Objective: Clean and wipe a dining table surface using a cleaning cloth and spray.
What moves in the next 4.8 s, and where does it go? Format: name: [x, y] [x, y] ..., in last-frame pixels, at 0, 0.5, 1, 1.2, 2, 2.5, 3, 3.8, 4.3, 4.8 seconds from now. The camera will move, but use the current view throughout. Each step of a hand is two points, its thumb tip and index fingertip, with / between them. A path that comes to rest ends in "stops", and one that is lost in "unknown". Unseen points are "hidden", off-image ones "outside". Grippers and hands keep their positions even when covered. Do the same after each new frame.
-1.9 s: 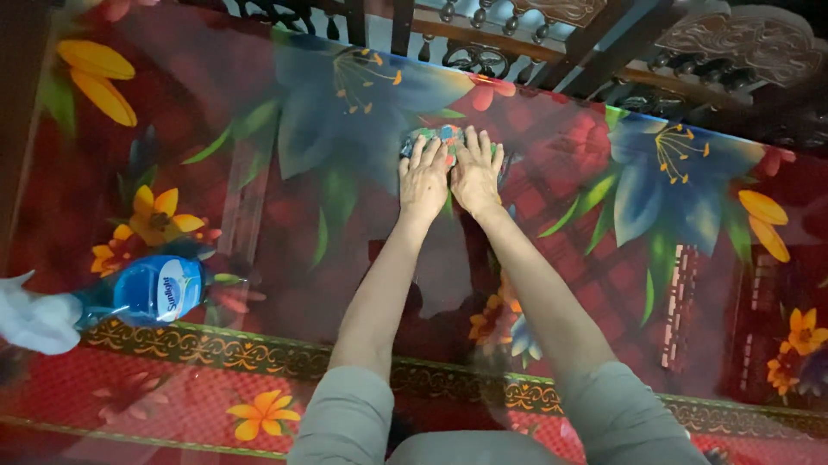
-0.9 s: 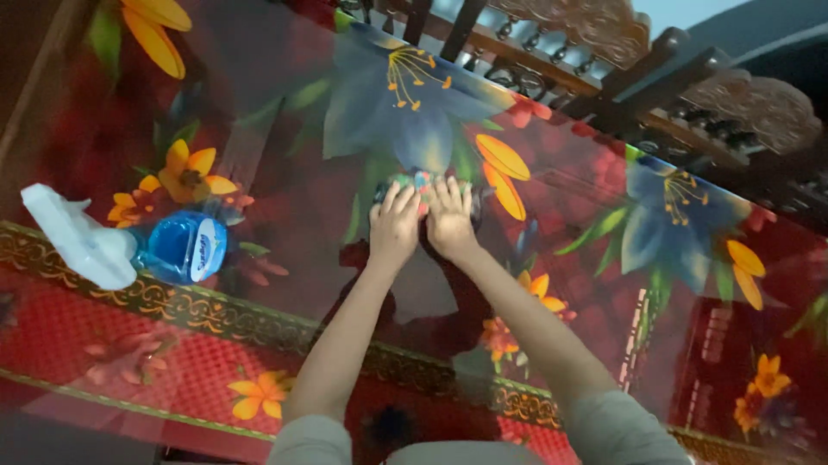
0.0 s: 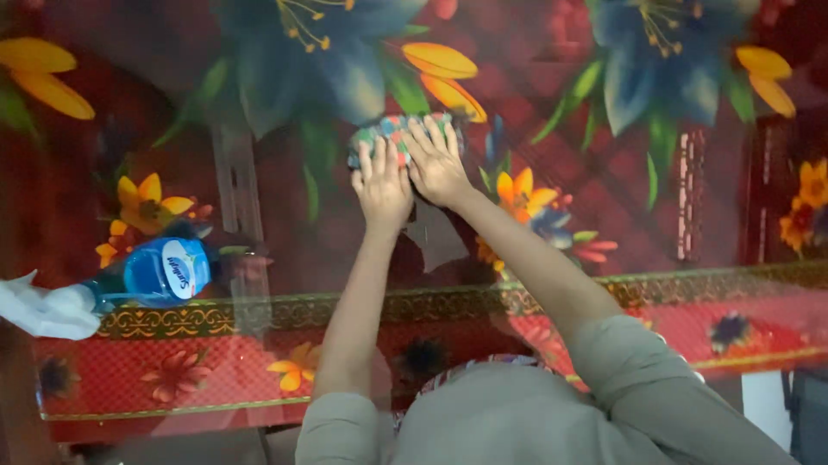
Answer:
multicolored checkered cleaning cloth: [405, 139] [489, 251] [526, 150] [520, 160] [536, 294] [548, 223] [548, 300] [580, 205] [578, 229] [572, 284]
left hand: [405, 173]/[393, 143] [485, 269]/[486, 244] [521, 173]/[523, 145] [516, 185]/[515, 156] [537, 321]/[537, 288] [541, 242]/[542, 213] [531, 330]/[543, 296] [569, 229]/[572, 200] [562, 256]/[568, 227] [558, 330]/[569, 281]
right hand: [410, 164]/[403, 134] [484, 277]/[493, 246] [523, 181]/[533, 150] [519, 189]/[527, 158] [529, 321]/[537, 290] [542, 249]/[553, 219] [543, 323]/[549, 293] [566, 233]/[585, 201] [564, 252]/[577, 222] [552, 313]/[574, 280]

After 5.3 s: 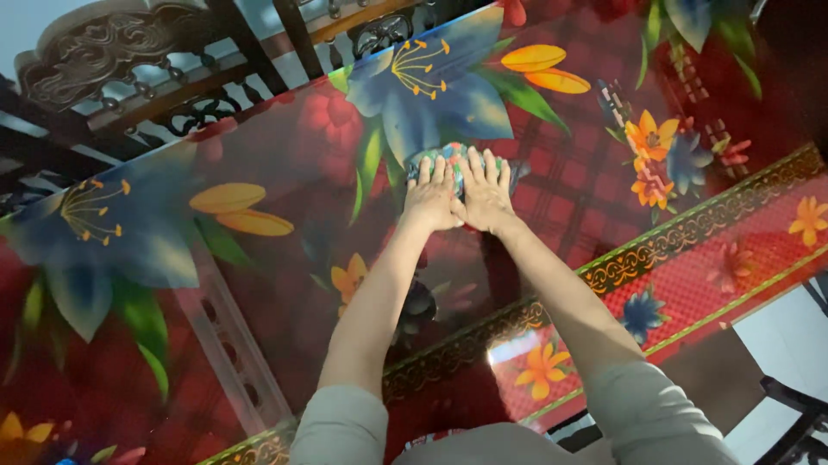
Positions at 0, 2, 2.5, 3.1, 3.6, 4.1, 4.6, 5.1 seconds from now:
multicolored checkered cleaning cloth: [454, 167] [458, 175] [498, 262] [482, 125] [483, 204] [517, 186] [513, 85] [518, 127]
left hand: [461, 223]/[448, 167] [559, 264]/[569, 260] unknown
right hand: [451, 202]/[460, 158] [460, 197]/[462, 163] [505, 277]/[499, 241] [481, 151]/[487, 112] [492, 235]/[490, 206] [528, 184]/[531, 189] [525, 80]/[530, 85] [523, 142]/[525, 122]

